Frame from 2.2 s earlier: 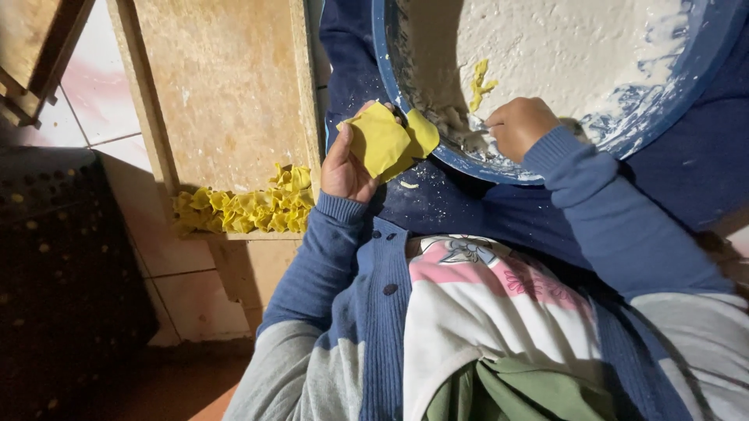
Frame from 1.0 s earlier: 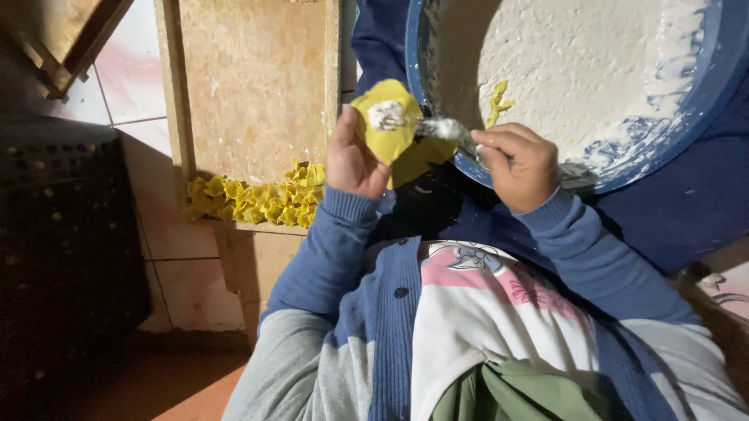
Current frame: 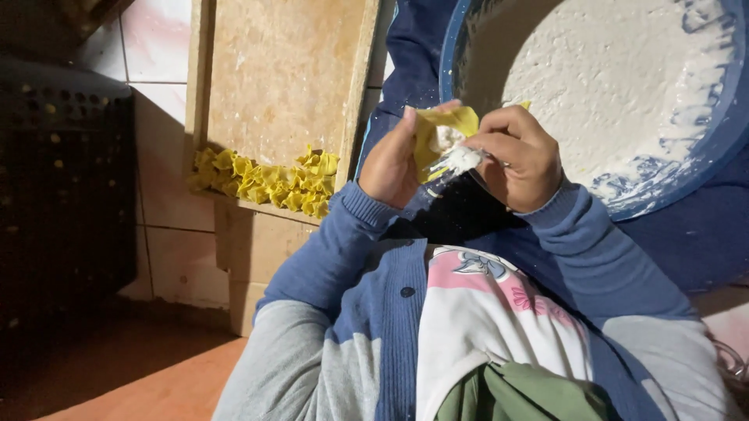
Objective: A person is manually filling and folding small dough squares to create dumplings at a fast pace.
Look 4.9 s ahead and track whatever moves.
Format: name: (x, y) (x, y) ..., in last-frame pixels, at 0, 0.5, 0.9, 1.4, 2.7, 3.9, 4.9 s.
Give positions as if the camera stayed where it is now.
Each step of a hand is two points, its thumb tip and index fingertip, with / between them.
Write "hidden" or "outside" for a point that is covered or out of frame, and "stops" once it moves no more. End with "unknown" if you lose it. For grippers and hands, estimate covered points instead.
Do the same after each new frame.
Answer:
metal fork: (470, 158) (486, 167) (499, 161) (485, 175) (487, 147) (524, 120) (524, 148)
yellow dough square: (442, 133) (449, 147) (455, 159) (459, 161) (467, 157) (294, 153) hidden
left hand: (410, 110)/(455, 105) (438, 124)/(470, 123) (453, 152)/(465, 139) (456, 164)/(459, 146) (462, 167)/(464, 145) (300, 146)/(289, 141) (373, 150)/(378, 147)
right hand: (471, 149)/(465, 141) (462, 151)/(461, 151) (466, 151)/(467, 149) (468, 154)/(460, 154) (479, 152)/(479, 155) (517, 138)/(518, 131) (539, 154)/(533, 153)

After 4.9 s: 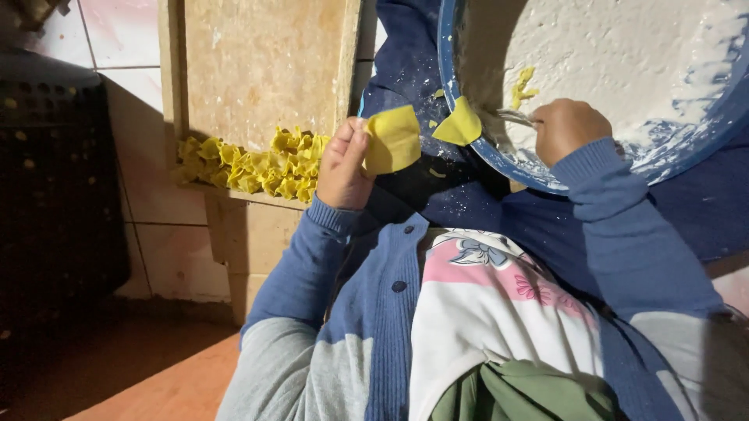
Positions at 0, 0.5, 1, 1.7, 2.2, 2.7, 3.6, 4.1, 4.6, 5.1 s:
metal fork: (523, 118) (504, 131) (506, 116) (467, 102) (485, 95) (484, 134) (488, 149) (519, 103) (515, 110) (483, 118)
yellow dough square: (391, 139) (415, 129) (412, 111) (435, 99) (396, 80) (453, 125) (459, 133) (465, 130) (469, 131) (461, 128)
left hand: (364, 131)/(369, 127) (392, 121)/(404, 112) (395, 115)/(399, 97) (406, 95)/(422, 84) (355, 78)/(383, 64) (430, 99)/(454, 112) (461, 137)/(461, 117) (453, 133)/(458, 116) (463, 134)/(457, 115) (449, 139)/(453, 116)
right hand: (540, 124)/(533, 123) (513, 133)/(510, 129) (511, 120)/(509, 116) (489, 116)/(481, 104) (504, 107)/(498, 99) (476, 120)/(475, 119) (471, 132)/(462, 124) (494, 122)/(489, 110) (466, 147)/(483, 120) (481, 123)/(470, 117)

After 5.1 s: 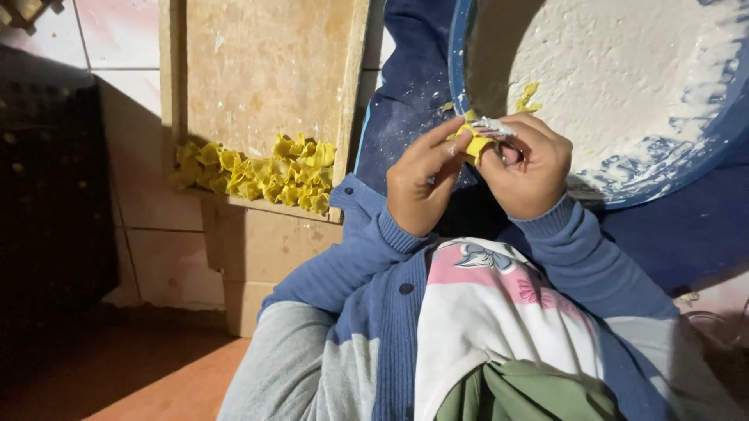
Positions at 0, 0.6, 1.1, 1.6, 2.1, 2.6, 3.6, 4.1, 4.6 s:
metal fork: (496, 132) (531, 117) (536, 113) (539, 106) (527, 120) (542, 147) (596, 175) (601, 166) (605, 164)
yellow dough square: (475, 141) (293, 145) (264, 147) hidden hidden hidden hidden hidden hidden
torn yellow dough piece: (469, 131) (469, 131) (469, 131) (469, 131) (479, 127) (507, 156) (552, 209) stops
left hand: (463, 152)/(470, 130) (297, 141)/(293, 141) (267, 140)/(265, 150) (340, 124)/(341, 118) (490, 144)/(487, 130) (499, 141)/(504, 139) (567, 219)/(557, 218) stops
right hand: (494, 137)/(483, 131) (515, 131)/(511, 120) (518, 126)/(513, 117) (545, 124)/(551, 111) (538, 140)/(539, 127) (544, 155)/(547, 148) (654, 226)/(655, 205) (677, 225)/(722, 218) (695, 222)/(728, 220)

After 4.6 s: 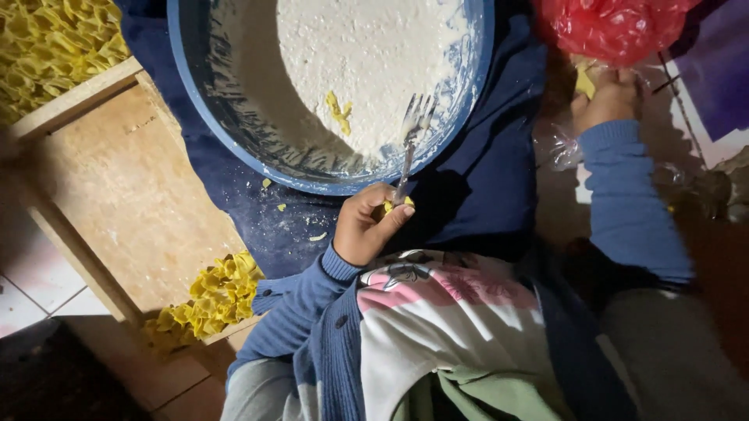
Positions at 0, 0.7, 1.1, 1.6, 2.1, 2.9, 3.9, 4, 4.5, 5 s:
metal fork: (410, 147) (392, 143) (317, 146) (130, 278) (237, 222) (305, 172) (282, 204) (281, 208) (292, 167) (381, 126)
torn yellow dough piece: (398, 206) (387, 205) (340, 207) (205, 289) (275, 256) (295, 236) (287, 237) (281, 239) (254, 243) (278, 207)
stack of yellow dough squares: (586, 80) (582, 97) (503, 117) (255, 277) (196, 289) stops
yellow dough square: hidden hidden hidden hidden hidden hidden (274, 240) (270, 239) (244, 248) (253, 219)
left hand: (411, 206)/(406, 211) (397, 207)/(394, 212) (346, 209)/(337, 220) (203, 290)/(204, 298) (277, 260)/(279, 264) (290, 248)/(285, 242) (277, 247)/(262, 244) (270, 242)/(243, 234) (249, 256)/(238, 264) (243, 226)/(246, 205)
right hand: (580, 94)/(607, 73) (601, 106)/(601, 108) (530, 126)/(523, 69) (285, 260)/(270, 241) (252, 244)/(239, 225) (320, 190)/(310, 188) (285, 222)/(285, 222) (282, 227)/(280, 224) (296, 189)/(290, 183) (403, 118)/(396, 123)

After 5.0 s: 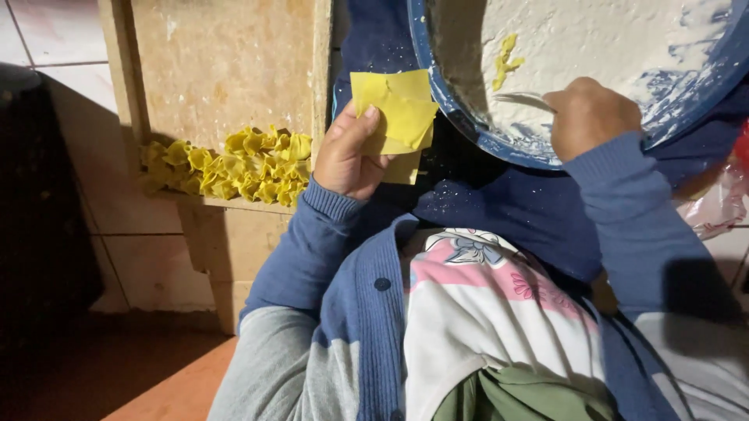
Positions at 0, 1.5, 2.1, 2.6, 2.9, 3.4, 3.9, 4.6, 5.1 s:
metal fork: (532, 102) (506, 119) (474, 106) (468, 154) (468, 156) (476, 160) (470, 156) (483, 129) (465, 145)
torn yellow dough piece: (405, 115) (420, 102) (419, 102) hidden hidden hidden hidden hidden hidden
yellow dough square: (389, 110) (405, 96) (406, 98) (435, 132) (427, 151) (438, 152) (431, 149) (445, 141) (447, 155)
left hand: (379, 111)/(388, 91) (383, 90)/(401, 93) (371, 87)/(401, 73) (422, 113)/(448, 111) (417, 104)/(463, 99) (435, 148)/(440, 121) (436, 146)/(443, 121) (438, 148)/(433, 122) (442, 151)/(435, 137)
right hand: (564, 108)/(547, 109) (527, 134)/(523, 117) (512, 122)/(503, 114) (437, 147)/(447, 140) (433, 147)/(438, 137) (437, 156)/(441, 143) (436, 151)/(440, 129) (458, 160)/(471, 134) (444, 136)/(451, 144)

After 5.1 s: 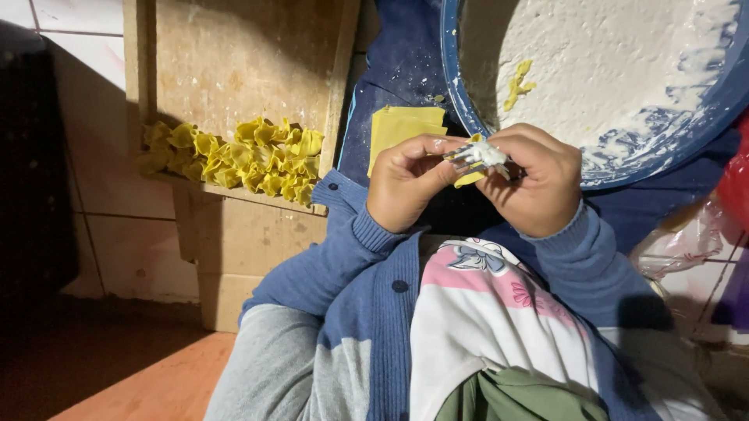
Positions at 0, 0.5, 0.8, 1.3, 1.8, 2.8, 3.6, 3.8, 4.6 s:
metal fork: (491, 158) (474, 152) (454, 164) (466, 144) (515, 116) (525, 126) (444, 150) (443, 149) (522, 88)
yellow dough square: (470, 166) (465, 137) (462, 141) (387, 153) (221, 122) hidden hidden hidden hidden
yellow dough square: hidden hidden hidden hidden hidden hidden (388, 137) (348, 120) (407, 137)
left hand: (465, 163)/(458, 149) (457, 154)/(457, 134) (454, 160)/(449, 134) (389, 167)/(384, 146) (219, 124)/(215, 131) (433, 169)/(423, 173) (355, 133)/(362, 142) (307, 116)/(307, 123) (380, 126)/(394, 102)
right hand: (473, 147)/(477, 157) (465, 153)/(475, 132) (478, 138)/(457, 139) (471, 143)/(461, 122) (505, 120)/(503, 118) (532, 139)/(534, 123) (437, 164)/(446, 169) (441, 163)/(444, 165) (545, 98)/(532, 92)

